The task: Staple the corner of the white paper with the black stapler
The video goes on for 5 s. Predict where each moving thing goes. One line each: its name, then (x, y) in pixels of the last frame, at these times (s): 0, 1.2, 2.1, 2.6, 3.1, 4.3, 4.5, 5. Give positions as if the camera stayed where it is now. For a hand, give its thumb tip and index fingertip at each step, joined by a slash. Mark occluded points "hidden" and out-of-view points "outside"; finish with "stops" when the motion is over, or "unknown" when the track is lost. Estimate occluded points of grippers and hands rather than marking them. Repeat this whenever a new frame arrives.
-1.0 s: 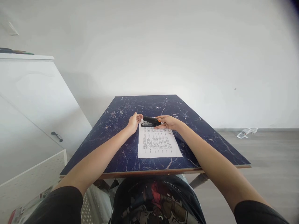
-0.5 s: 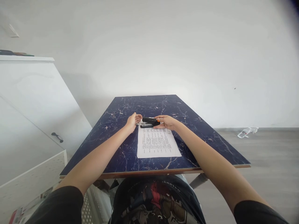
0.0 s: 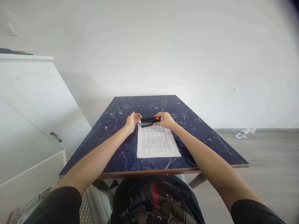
left hand: (134, 112)/(139, 114) (134, 111)/(135, 110) (154, 119)/(150, 113) (154, 120)/(153, 114) (136, 109)/(137, 111) (124, 113)/(127, 111) (121, 110)/(125, 110) (135, 114)/(134, 112)
right hand: (154, 124)/(154, 120) (152, 122)/(153, 117) (151, 120)/(147, 115) (152, 120)/(150, 122) (164, 114)/(164, 114) (177, 115)/(175, 111) (180, 116)/(177, 111) (161, 113)/(160, 110)

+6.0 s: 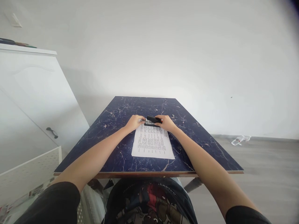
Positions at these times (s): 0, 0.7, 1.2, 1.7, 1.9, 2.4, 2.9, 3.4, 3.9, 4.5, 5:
black stapler: (153, 121) (153, 121) (154, 121) (153, 121) (153, 121) (153, 121) (153, 121) (151, 120) (149, 122) (169, 122) (180, 124)
white printed paper: (152, 139) (152, 139) (152, 139) (152, 139) (152, 139) (152, 139) (152, 139) (152, 139) (152, 139) (171, 139) (184, 140)
right hand: (156, 124)/(154, 119) (156, 123)/(153, 119) (156, 126)/(154, 119) (156, 126)/(154, 120) (156, 126)/(154, 120) (154, 123)/(152, 117) (154, 124)/(151, 117) (151, 122)/(150, 117) (151, 126)/(150, 121) (171, 127)/(170, 123) (189, 116)/(187, 117)

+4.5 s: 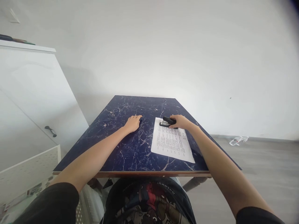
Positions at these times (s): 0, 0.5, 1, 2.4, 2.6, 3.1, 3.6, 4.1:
black stapler: (169, 122) (180, 124) (180, 124) (175, 122) (161, 121) (125, 118) (121, 119) (121, 119)
white printed paper: (171, 139) (183, 140) (183, 140) (180, 140) (162, 136) (124, 134) (118, 135) (118, 135)
left hand: (139, 121)/(142, 117) (139, 121)/(142, 119) (139, 121)/(142, 119) (166, 146)/(167, 148) (182, 176)/(188, 170) (176, 178)/(178, 175) (174, 175)/(176, 176) (174, 176)/(181, 174)
right hand: (170, 127)/(170, 123) (189, 116)/(187, 117) (188, 121)/(189, 123) (174, 125)/(173, 123) (160, 123)/(161, 121) (125, 122)/(127, 119) (138, 110)/(138, 107) (165, 115)/(167, 114)

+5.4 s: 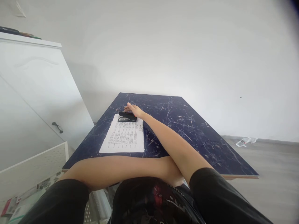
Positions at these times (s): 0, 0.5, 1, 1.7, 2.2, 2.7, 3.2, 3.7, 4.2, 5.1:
black stapler: (128, 117) (128, 117) (128, 117) (125, 117) (130, 117) (149, 118) (163, 109) (178, 117) (175, 117) (174, 118)
white printed paper: (125, 133) (125, 133) (125, 133) (125, 133) (131, 133) (153, 134) (153, 132) (153, 134) (155, 137) (155, 136)
left hand: (184, 180)/(184, 178) (180, 183)/(182, 177) (186, 180)/(185, 180) (184, 179)/(188, 180) (184, 179)/(191, 178) (186, 179)/(201, 172) (195, 167)/(194, 165) (150, 118)/(150, 115) (150, 119)/(153, 116) (152, 119)/(155, 116)
right hand: (127, 103)/(124, 111) (126, 100)/(126, 111) (125, 106)/(126, 112) (123, 121)/(124, 116) (129, 120)/(130, 116) (148, 121)/(149, 118) (161, 112)/(161, 108) (177, 119)/(177, 116) (174, 119)/(174, 116) (172, 120)/(171, 117)

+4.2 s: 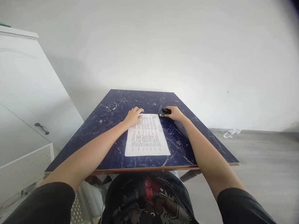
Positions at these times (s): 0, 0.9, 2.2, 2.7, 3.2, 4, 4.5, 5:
black stapler: (166, 113) (165, 114) (161, 113) (159, 114) stops
right hand: (165, 115)/(165, 112) (163, 116)/(162, 113) (159, 116)/(158, 113) (158, 116)/(157, 113) (156, 116)/(156, 113) (155, 109)/(156, 114) (154, 111)/(155, 116) (157, 108)/(157, 114)

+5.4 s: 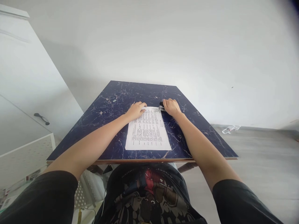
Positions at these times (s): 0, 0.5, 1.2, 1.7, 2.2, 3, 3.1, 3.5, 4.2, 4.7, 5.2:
black stapler: (163, 106) (167, 106) (171, 107) (157, 100) (149, 110) (150, 110) (151, 110) (150, 110) (149, 110) (156, 101) (150, 102)
left hand: (145, 110)/(147, 107) (146, 110)/(148, 111) (147, 113)/(149, 113) (149, 117)/(151, 110) (139, 105)/(143, 104) (132, 98)/(139, 101) (132, 98)/(139, 101) (133, 98)/(139, 101) (133, 97)/(139, 102) (130, 97)/(136, 98) (136, 100)/(139, 99)
right hand: (163, 100)/(163, 106) (164, 108)/(167, 107) (172, 109)/(173, 105) (157, 102)/(159, 101) (151, 113)/(150, 109) (157, 108)/(153, 108) (157, 109)/(153, 107) (157, 109)/(153, 106) (153, 113)/(153, 110) (157, 104)/(159, 100) (157, 104)/(152, 102)

